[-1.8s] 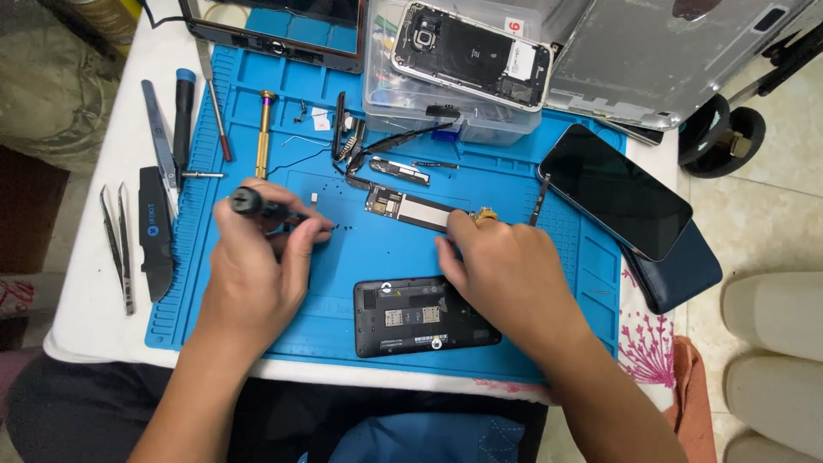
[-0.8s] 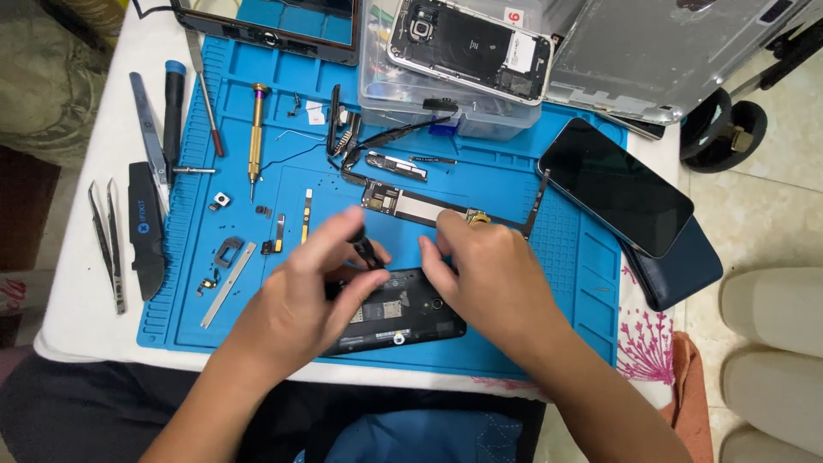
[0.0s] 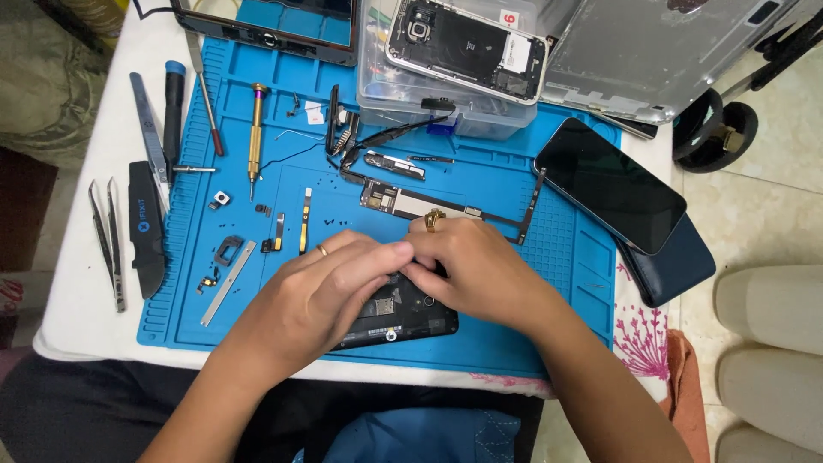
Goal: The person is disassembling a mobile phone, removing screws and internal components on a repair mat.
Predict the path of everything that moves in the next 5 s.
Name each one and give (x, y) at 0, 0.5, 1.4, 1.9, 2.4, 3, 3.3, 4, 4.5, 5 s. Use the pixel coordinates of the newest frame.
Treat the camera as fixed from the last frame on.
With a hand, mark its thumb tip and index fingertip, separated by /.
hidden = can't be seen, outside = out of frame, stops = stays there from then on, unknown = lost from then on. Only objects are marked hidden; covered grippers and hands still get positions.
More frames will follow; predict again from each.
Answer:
black precision screwdriver: hidden hidden (385, 258) (387, 264) (353, 243) (313, 218) (278, 199) (320, 222) (379, 253) hidden
left hand: (385, 281)/(401, 246) (386, 271)/(393, 238) (390, 274)/(391, 233) (387, 280)/(394, 238) (383, 276)/(397, 239) (340, 247)/(301, 178) (306, 221)/(291, 193) (344, 252)/(307, 185) (388, 281)/(369, 224) (392, 279)/(424, 259)
right hand: (405, 266)/(432, 277) (404, 266)/(407, 273) (478, 202)/(468, 203) (492, 196)/(494, 193) (406, 263)/(400, 260) (408, 267)/(391, 270) (410, 265)/(392, 271) (413, 269)/(396, 273) (414, 270)/(404, 273) (420, 268)/(415, 272)

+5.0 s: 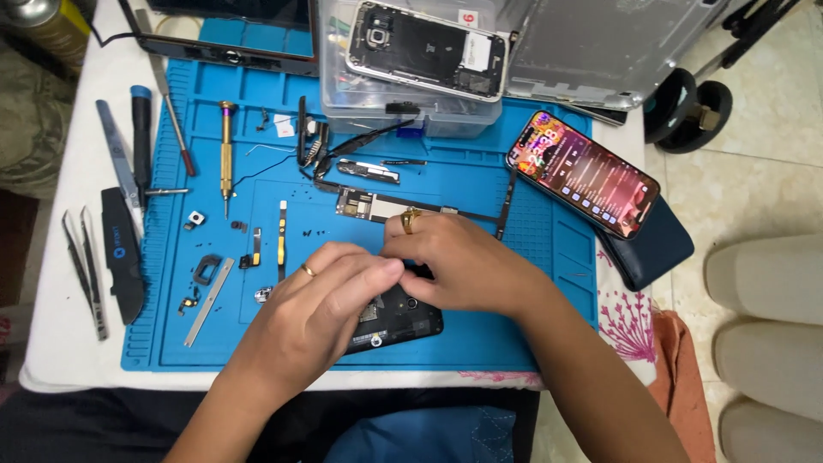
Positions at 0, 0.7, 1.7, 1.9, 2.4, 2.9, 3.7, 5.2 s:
black precision screwdriver: hidden hidden (368, 265) (354, 262) (265, 213) (223, 218) hidden hidden
left hand: (370, 284)/(394, 263) (378, 287)/(393, 264) (376, 280)/(358, 241) (366, 278)/(337, 240) (292, 241)/(266, 195) (265, 234)/(230, 211) (395, 341)/(402, 297) (395, 327)/(427, 319)
right hand: (400, 271)/(395, 275) (394, 271)/(390, 274) (394, 273)/(386, 278) (392, 272)/(381, 279) (392, 272)/(378, 277) (393, 271)/(379, 276) (386, 289)/(380, 279) (381, 289)/(385, 279)

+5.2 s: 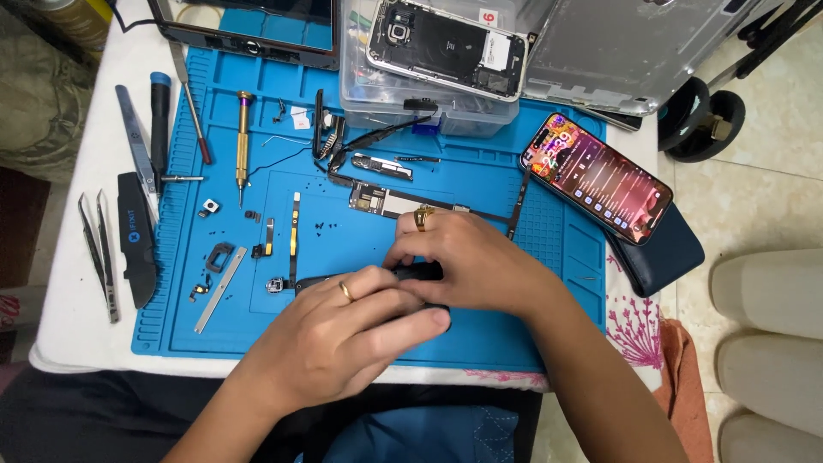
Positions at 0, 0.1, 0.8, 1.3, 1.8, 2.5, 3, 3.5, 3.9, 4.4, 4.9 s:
black precision screwdriver: hidden hidden hidden (309, 242) (268, 220) (329, 270) (322, 284) (335, 305) hidden hidden hidden
left hand: (407, 323)/(441, 315) (408, 324)/(442, 317) (412, 331)/(434, 304) (336, 260)/(315, 216) (298, 223)/(280, 212) (346, 302)/(319, 230) (341, 311)/(328, 255) (349, 327)/(358, 276) (355, 337)/(358, 295) (344, 349)/(387, 328) (348, 348)/(372, 327)

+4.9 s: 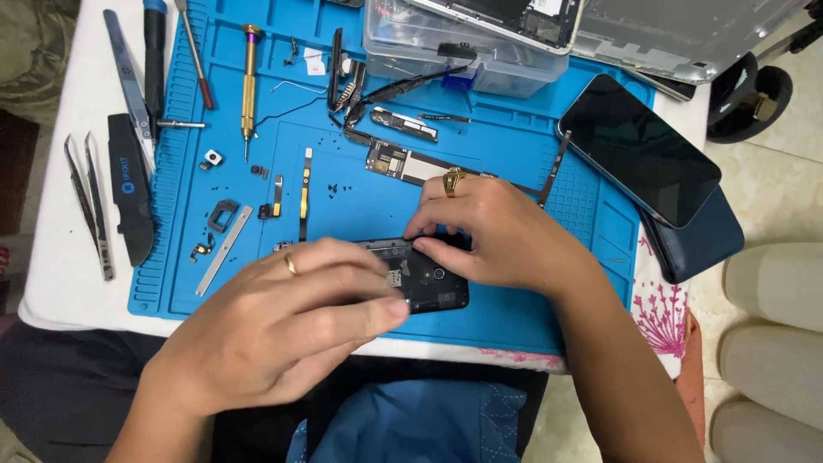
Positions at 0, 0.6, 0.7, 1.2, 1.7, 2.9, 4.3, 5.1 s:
black precision screwdriver: hidden hidden hidden hidden hidden hidden (273, 182) (468, 299)
left hand: (370, 328)/(399, 308) (355, 342)/(394, 332) (361, 347)/(388, 335) (362, 338)/(368, 310) (362, 328)/(366, 301) (356, 326)/(372, 293) (316, 184)/(289, 168) (471, 320)/(476, 276)
right hand: (417, 243)/(408, 247) (417, 244)/(407, 246) (418, 243)/(407, 245) (418, 244)/(406, 244) (417, 244)/(407, 243) (417, 244)/(407, 243) (419, 240)/(411, 246) (469, 216)/(431, 222)

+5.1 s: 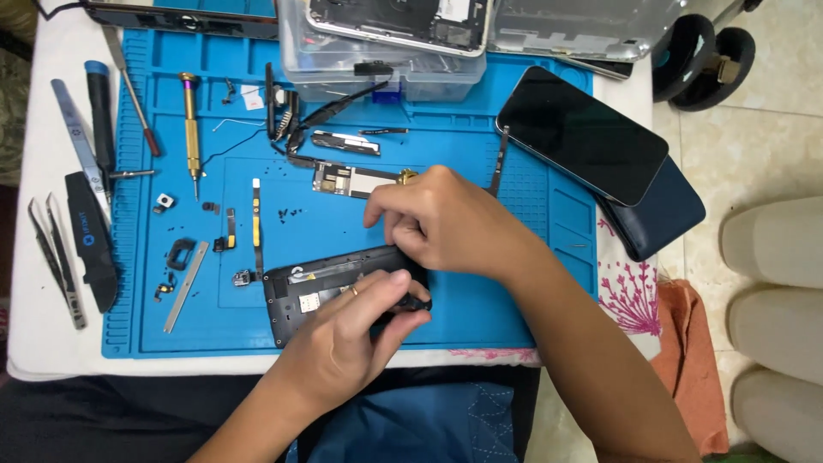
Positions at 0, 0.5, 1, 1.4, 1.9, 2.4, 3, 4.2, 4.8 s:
black precision screwdriver: (409, 300) hidden hidden hidden hidden (378, 298) (422, 293) (198, 200) (402, 288)
left hand: (422, 320)/(404, 277) (437, 329)/(470, 309) (446, 305)/(463, 297) (441, 312)/(460, 299) (439, 318)/(458, 306) (407, 312)/(383, 263) (421, 317)/(416, 280) (242, 199)/(209, 194) (414, 307)/(402, 264)

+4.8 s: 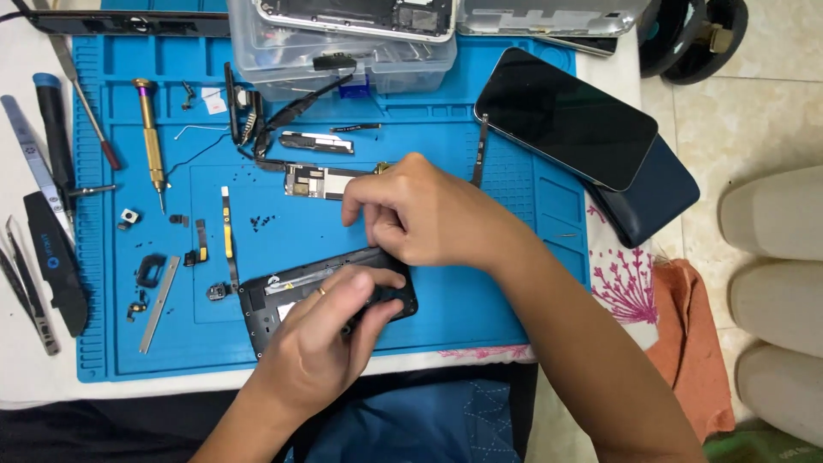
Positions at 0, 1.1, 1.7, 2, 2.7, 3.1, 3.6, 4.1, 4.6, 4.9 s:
black precision screwdriver: (375, 295) hidden hidden hidden (372, 297) (369, 300) (326, 284) (382, 292) hidden hidden
left hand: (393, 312)/(368, 272) (399, 305)/(398, 285) (416, 315)/(427, 299) (414, 303)/(403, 293) (407, 303)/(414, 287) (399, 301)/(406, 287) (359, 305)/(294, 253) (393, 307)/(370, 275) (400, 312)/(411, 292) (397, 309)/(405, 288)
right hand: (387, 220)/(354, 228) (394, 217)/(353, 227) (392, 208)/(354, 223) (400, 185)/(356, 198) (397, 176)/(361, 192) stops

